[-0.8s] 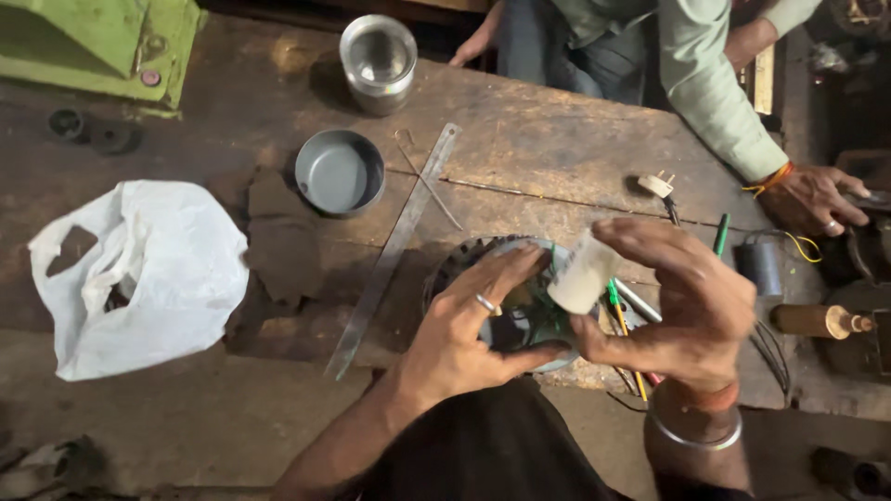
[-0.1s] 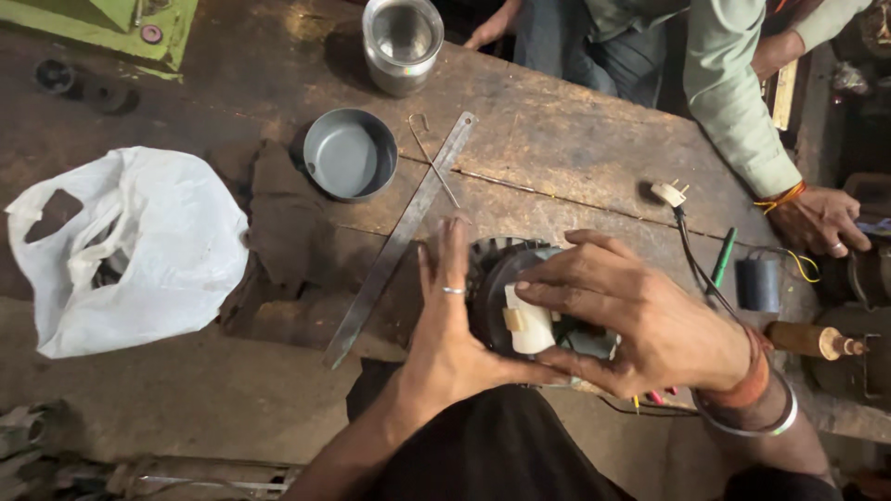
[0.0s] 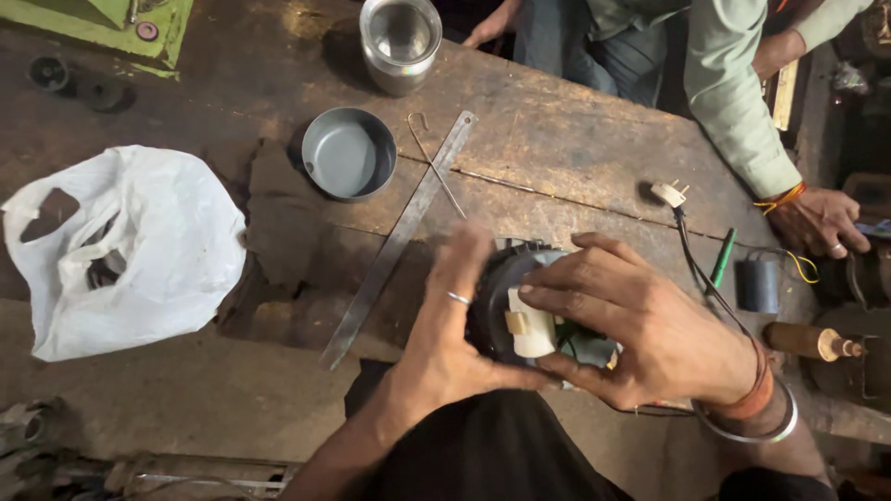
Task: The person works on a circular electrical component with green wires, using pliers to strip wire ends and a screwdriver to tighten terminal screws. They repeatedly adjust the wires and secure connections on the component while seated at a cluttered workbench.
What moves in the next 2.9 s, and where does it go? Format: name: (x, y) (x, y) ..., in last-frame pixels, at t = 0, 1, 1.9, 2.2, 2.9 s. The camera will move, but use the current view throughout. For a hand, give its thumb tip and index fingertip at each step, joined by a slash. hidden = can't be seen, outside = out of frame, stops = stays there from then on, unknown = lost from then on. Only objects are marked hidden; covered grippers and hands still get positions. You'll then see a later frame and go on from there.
round motor assembly with white capacitor and green wires: (536, 312) (571, 298) (563, 297) (582, 292) (597, 291)
left hand: (550, 387)/(485, 240) (549, 370)/(547, 292) (532, 344)/(579, 276) (560, 370)/(602, 252) (628, 303)/(648, 261)
right hand: (555, 369)/(530, 296) (551, 395)/(590, 306) (522, 353)/(577, 319) (548, 375)/(569, 308) (543, 358)/(579, 325)

